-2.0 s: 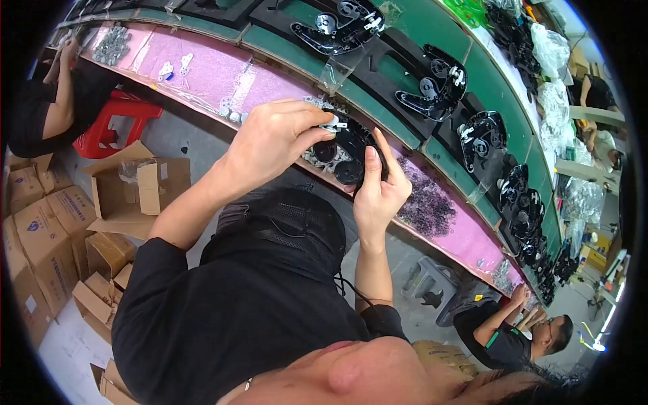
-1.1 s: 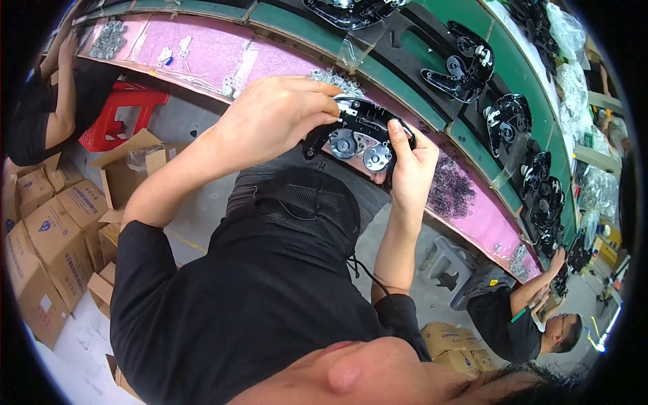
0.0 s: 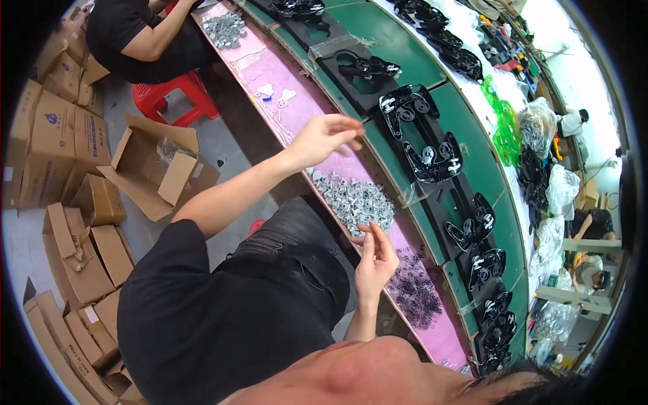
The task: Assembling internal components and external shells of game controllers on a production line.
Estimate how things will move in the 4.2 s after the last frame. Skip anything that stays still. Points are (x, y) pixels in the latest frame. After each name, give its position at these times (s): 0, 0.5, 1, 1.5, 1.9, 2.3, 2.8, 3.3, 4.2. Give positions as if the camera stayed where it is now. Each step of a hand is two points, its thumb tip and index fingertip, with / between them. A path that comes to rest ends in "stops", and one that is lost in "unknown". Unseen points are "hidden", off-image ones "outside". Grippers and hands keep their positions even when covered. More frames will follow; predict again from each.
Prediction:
open cardboard box: (159, 167) (159, 167) (158, 163) (156, 159) (178, 174) (194, 184) (198, 194) (200, 193) (195, 189)
clear plastic bag of grey parts: (167, 152) (167, 152) (167, 152) (169, 160) (189, 179) (208, 185) (211, 189) stops
left hand: (353, 133)/(359, 125) (212, 172)/(201, 157) (182, 187)/(178, 184) (181, 186)/(179, 188) (217, 220)/(215, 221) (240, 232)/(234, 236) (241, 197)/(243, 197) (228, 199)/(227, 196) (236, 191)/(241, 194)
right hand: (368, 235)/(371, 221) (347, 211)/(348, 195) (353, 210)/(355, 194) (321, 195)/(320, 178) (308, 188)/(304, 174) (323, 190)/(320, 176) (304, 194)/(300, 181) (233, 194)/(232, 182) (246, 201)/(244, 180)

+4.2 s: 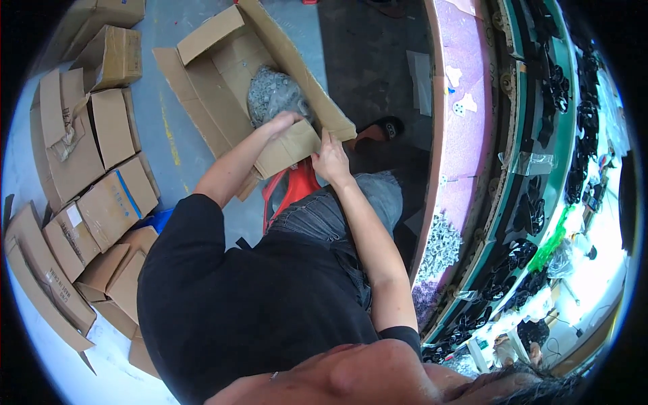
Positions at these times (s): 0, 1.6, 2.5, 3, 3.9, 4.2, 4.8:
clear plastic bag of grey parts: (275, 96) (291, 110) (294, 113) (299, 110) (314, 104) stops
white and blue rubber pads: (453, 79) (453, 79) (453, 79) (453, 79) (453, 79) (448, 71) (444, 30)
handful of grey plastic buttons: hidden hidden hidden hidden (298, 115) (304, 115) (360, 84)
left hand: (301, 116)/(304, 120) (300, 115)/(290, 112) (299, 115)/(294, 109) (303, 97)/(299, 102) (315, 108)/(309, 113) (323, 106)/(317, 112) (390, 81)/(394, 74)
right hand: (316, 153)/(325, 127) (314, 179)/(315, 173) (319, 175)/(319, 171) (324, 170)/(325, 165) (451, 139)/(451, 138) (448, 68)/(449, 70) (496, 118)/(495, 110)

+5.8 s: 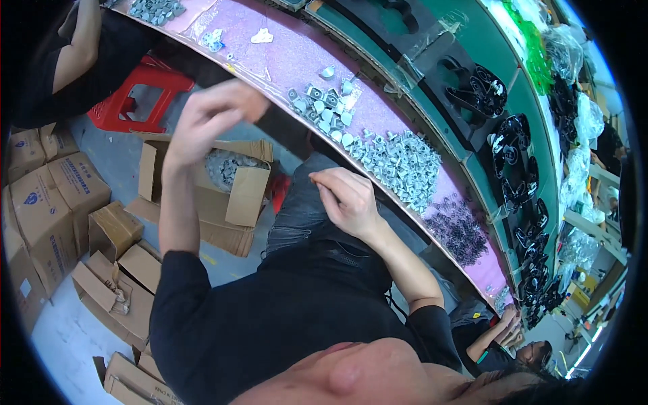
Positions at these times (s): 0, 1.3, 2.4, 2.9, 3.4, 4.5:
handful of grey plastic buttons: hidden hidden hidden hidden (229, 183) (318, 76)
left hand: (249, 117)/(257, 114) (254, 158)/(246, 154) (254, 159)/(249, 156) (243, 164)/(240, 168) (239, 152)/(238, 158) (316, 90)/(325, 65)
right hand: (323, 183)/(317, 176) (340, 158)/(346, 131) (335, 160)/(341, 134) (332, 152)/(339, 130) (324, 149)/(332, 129) (327, 145)/(337, 124)

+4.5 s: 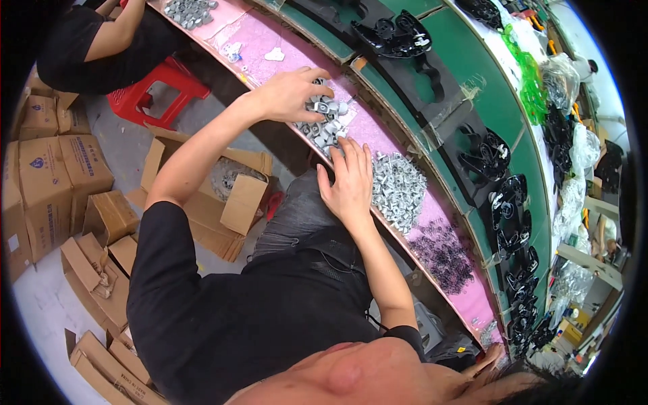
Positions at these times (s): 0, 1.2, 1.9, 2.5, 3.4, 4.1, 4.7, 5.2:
clear plastic bag of grey parts: (229, 177) (225, 181) (219, 178) (220, 176) (222, 171) (217, 172) (217, 186) (217, 186)
handful of grey plastic buttons: (323, 102) (307, 99) (307, 99) (307, 99) (307, 99) (307, 99) (307, 99) hidden
handful of grey plastic buttons: hidden hidden hidden hidden hidden (225, 191) (202, 152) (343, 115)
left hand: (319, 115)/(330, 93) (252, 175)/(250, 175) (251, 221)/(253, 216) (254, 215)/(255, 211) (224, 205)/(225, 201) (243, 180)/(245, 182) (218, 154)/(220, 148) (337, 134)/(350, 116)
right hand: (323, 168)/(334, 149) (332, 175)/(329, 157) (335, 177)/(331, 158) (338, 178)/(332, 157) (329, 169)/(326, 148) (321, 163)/(319, 144) (323, 160)/(322, 143) (349, 203)/(352, 192)

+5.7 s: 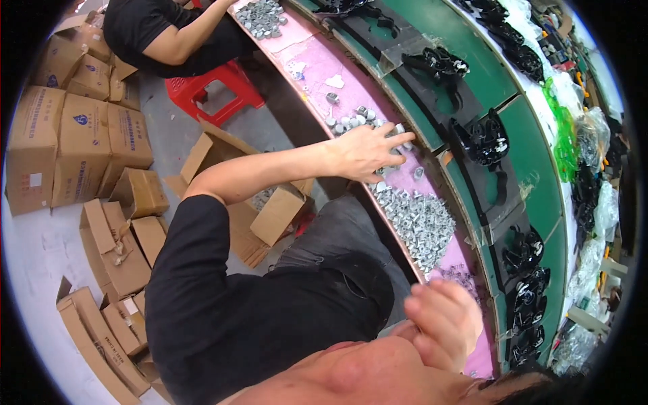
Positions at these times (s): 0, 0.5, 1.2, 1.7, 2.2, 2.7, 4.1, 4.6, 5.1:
clear plastic bag of grey parts: (263, 197) (263, 197) (263, 191) (253, 189) (256, 187) (260, 185) stops
handful of grey plastic buttons: (393, 145) (372, 143) hidden hidden hidden hidden hidden hidden hidden
handful of grey plastic buttons: hidden hidden hidden hidden hidden hidden (253, 200) (248, 187) (330, 109)
left hand: (378, 177)/(399, 161) (334, 162)/(330, 155) (279, 203)/(277, 200) (281, 195)/(269, 184) (298, 188)/(292, 182) (334, 204)/(331, 198) (261, 205)/(253, 204) (255, 191)/(254, 187) (331, 122)/(337, 108)
right hand: (403, 320)/(418, 318) (375, 279)/(395, 289) (372, 200)/(376, 171) (367, 201)/(375, 170) unknown

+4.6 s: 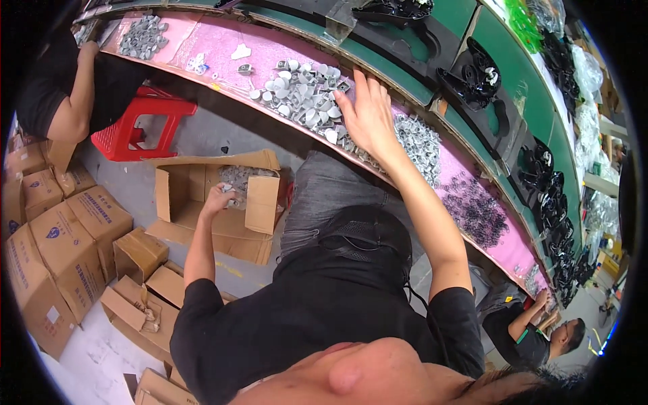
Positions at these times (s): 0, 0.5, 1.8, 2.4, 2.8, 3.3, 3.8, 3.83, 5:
clear plastic bag of grey parts: (238, 182) (238, 182) (238, 182) (238, 182) (238, 182) (241, 188) (242, 190) (243, 191) (246, 194)
handful of grey plastic buttons: (229, 193) (263, 86) (269, 73) (259, 69) stops
left hand: (236, 194)/(234, 190) (270, 98)/(269, 81) (271, 76)/(270, 66) (240, 91)/(243, 86) (245, 194)/(247, 197) (255, 191)/(255, 189) (259, 184)/(253, 175) (261, 184)/(255, 174) (272, 187)/(274, 179)
right hand: (336, 94)/(355, 69) (333, 106)/(339, 82) (315, 84)/(316, 58) (317, 91)/(312, 72) (313, 141)/(307, 115) (316, 143)/(310, 114) (321, 147)/(315, 109) (322, 147)/(315, 108) (326, 143)/(321, 105)

